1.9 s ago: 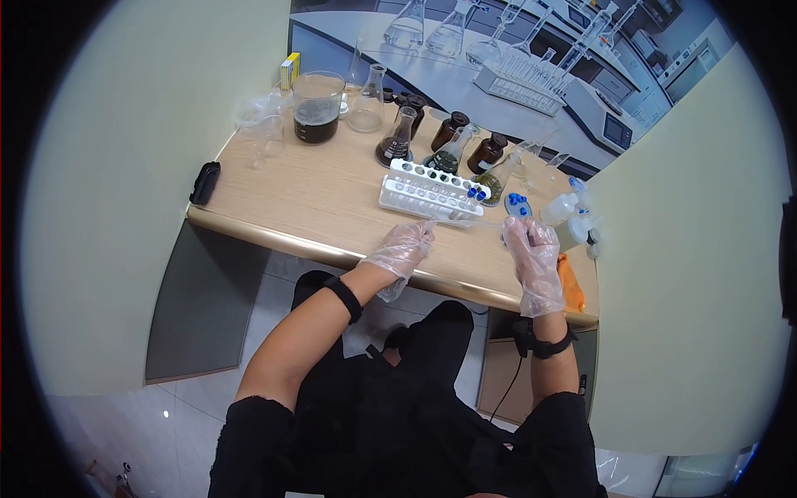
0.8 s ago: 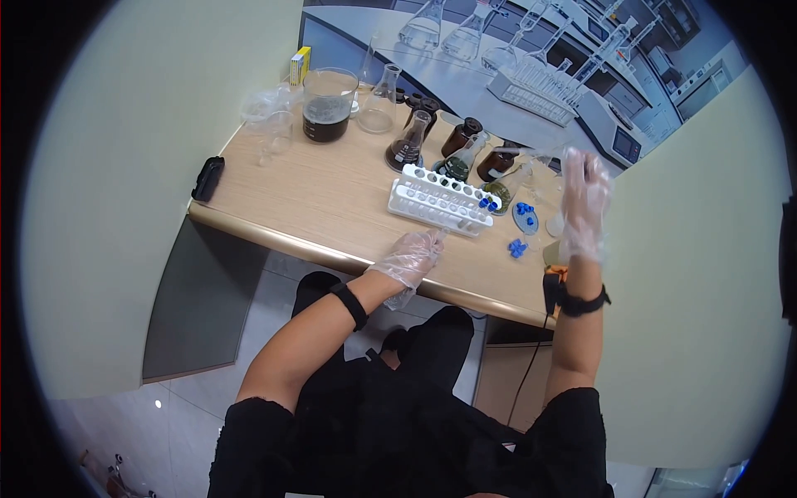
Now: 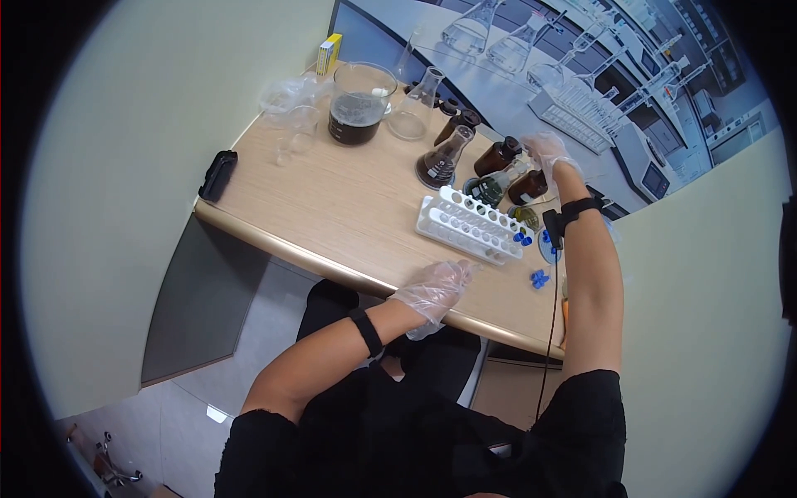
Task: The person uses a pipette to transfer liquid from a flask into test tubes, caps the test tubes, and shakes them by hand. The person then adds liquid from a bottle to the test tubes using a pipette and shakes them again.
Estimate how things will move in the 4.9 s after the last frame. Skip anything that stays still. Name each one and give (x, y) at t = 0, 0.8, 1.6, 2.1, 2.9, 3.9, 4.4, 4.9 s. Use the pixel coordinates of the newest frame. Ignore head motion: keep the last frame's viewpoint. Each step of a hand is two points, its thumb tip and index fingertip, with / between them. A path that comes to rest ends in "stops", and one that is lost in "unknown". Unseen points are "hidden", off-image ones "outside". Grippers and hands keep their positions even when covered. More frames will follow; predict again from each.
clear plastic pipette: (513, 147) (512, 148) (555, 145) (555, 148) (596, 176) (544, 281) (540, 281) (536, 279)
right hand: (522, 146)/(531, 150) (524, 145)/(530, 145) (569, 143)/(571, 150) (571, 142)/(576, 157) (611, 177)/(605, 181) (563, 288)/(561, 287) (563, 288)/(561, 293) (563, 282)/(562, 297)

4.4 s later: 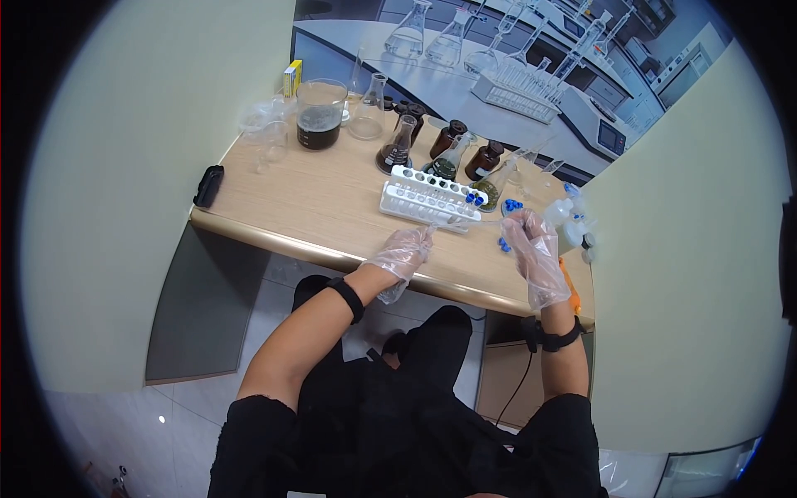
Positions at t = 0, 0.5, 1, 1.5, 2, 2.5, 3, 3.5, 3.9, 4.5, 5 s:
clear plastic pipette: (486, 222) (484, 224) (486, 226) (484, 227) (494, 147) (429, 105) (418, 117) (420, 121) (418, 120) (490, 126) (500, 216)
right hand: (508, 223)/(510, 230) (509, 221)/(514, 237) (511, 218)/(521, 246) (502, 223)/(515, 239) (511, 133)/(522, 139) (435, 90)/(442, 98) (420, 101)/(423, 100) (422, 102)/(423, 102) (422, 101)/(429, 102) (514, 114)/(521, 142) (527, 202)/(527, 234)

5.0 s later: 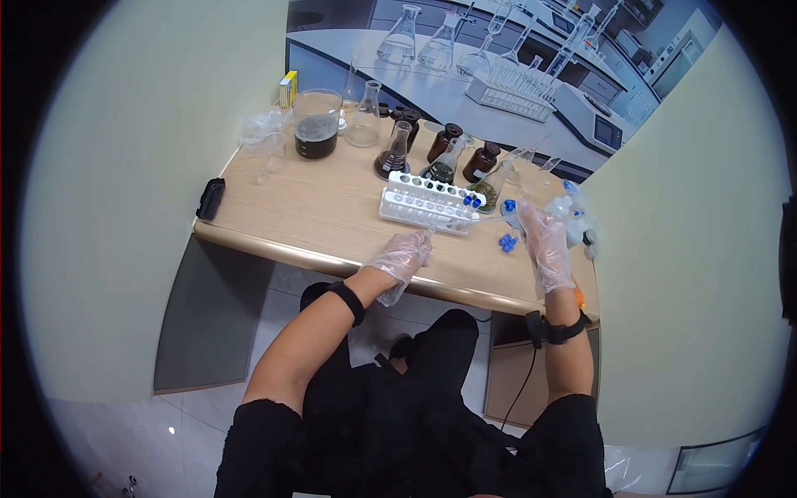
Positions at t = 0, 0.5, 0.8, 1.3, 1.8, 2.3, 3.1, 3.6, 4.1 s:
clear plastic pipette: (498, 217) (484, 225) (482, 230) (482, 229) (482, 228) (481, 223) (411, 123) (404, 137) (404, 137)
right hand: (523, 201)/(525, 233) (507, 219)/(516, 243) (505, 224)/(511, 242) (503, 228)/(515, 240) (504, 220)/(516, 241) (505, 211)/(511, 228) (431, 100)/(441, 107) (532, 202)/(530, 209) (517, 239)/(516, 237)

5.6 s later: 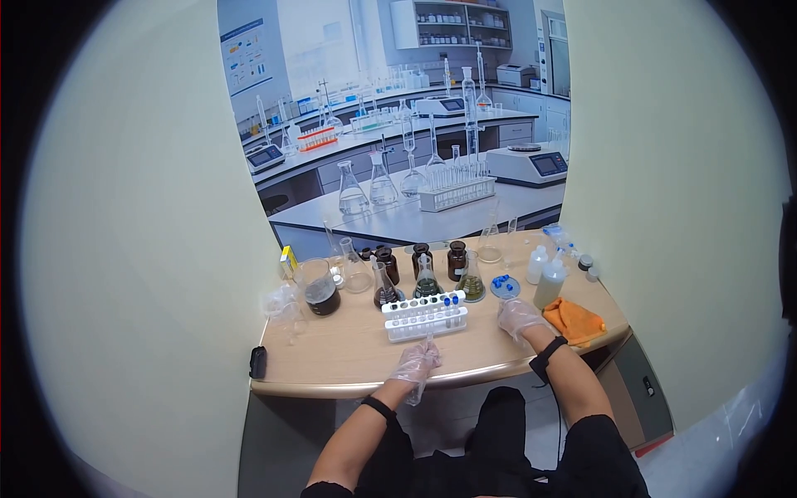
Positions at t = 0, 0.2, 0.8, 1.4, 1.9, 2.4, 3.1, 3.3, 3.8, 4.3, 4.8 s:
right hand: (502, 310)/(505, 311) (501, 309)/(503, 309) (503, 307)/(504, 309) (501, 309)/(503, 305) (491, 297)/(492, 298) (429, 327)/(430, 328) (429, 333)/(429, 328) (423, 337)/(423, 337) (421, 337)/(422, 335) (425, 344)/(425, 338) (425, 343)/(427, 338)

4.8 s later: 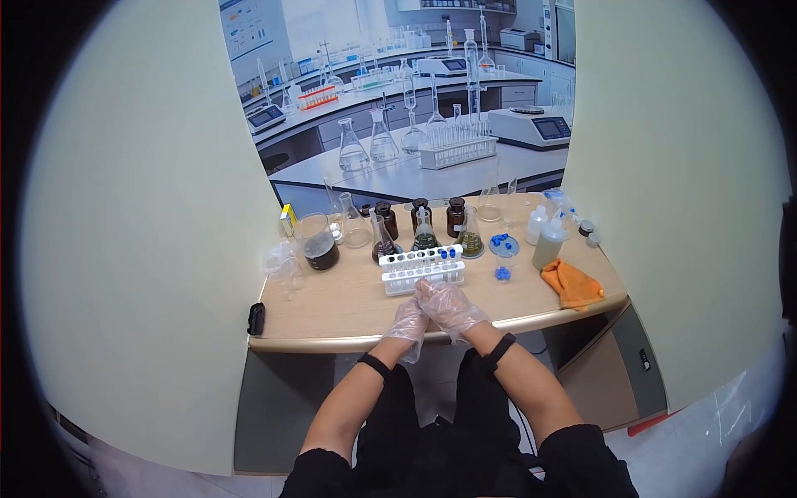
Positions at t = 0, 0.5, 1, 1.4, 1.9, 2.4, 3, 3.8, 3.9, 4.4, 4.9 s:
clear test tube: hidden hidden hidden hidden hidden (427, 258) (426, 284) (425, 297) stops
left hand: (434, 300)/(428, 300) (431, 300)/(429, 299) (424, 301)/(418, 297) (423, 308)/(419, 305) (419, 308)/(417, 309) (419, 309)/(417, 307) (431, 298)/(433, 292) stops
right hand: (421, 296)/(423, 291) (418, 291)/(420, 293) (436, 258)/(440, 252) (434, 256)/(438, 254) (428, 259)/(430, 249) (428, 257)/(428, 253) (426, 268)/(428, 265) (476, 207)/(480, 207) stops

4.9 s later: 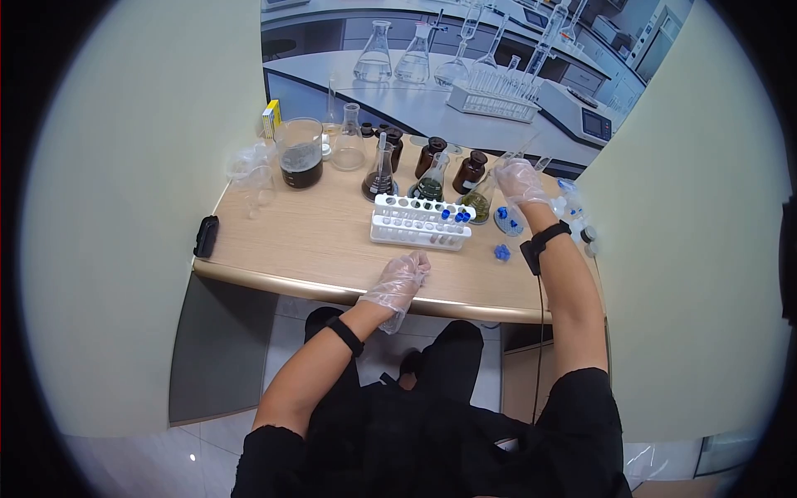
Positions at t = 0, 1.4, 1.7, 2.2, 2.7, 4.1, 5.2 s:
clear plastic pipette: (494, 174) (510, 160) (510, 161) (511, 162) (514, 174) (469, 242) (468, 246)
right hand: (501, 174)/(507, 176) (527, 149)/(536, 161) (528, 150)/(537, 162) (526, 159)/(536, 164) (532, 167)/(539, 167) (496, 240)/(501, 239) (495, 249)/(494, 245)

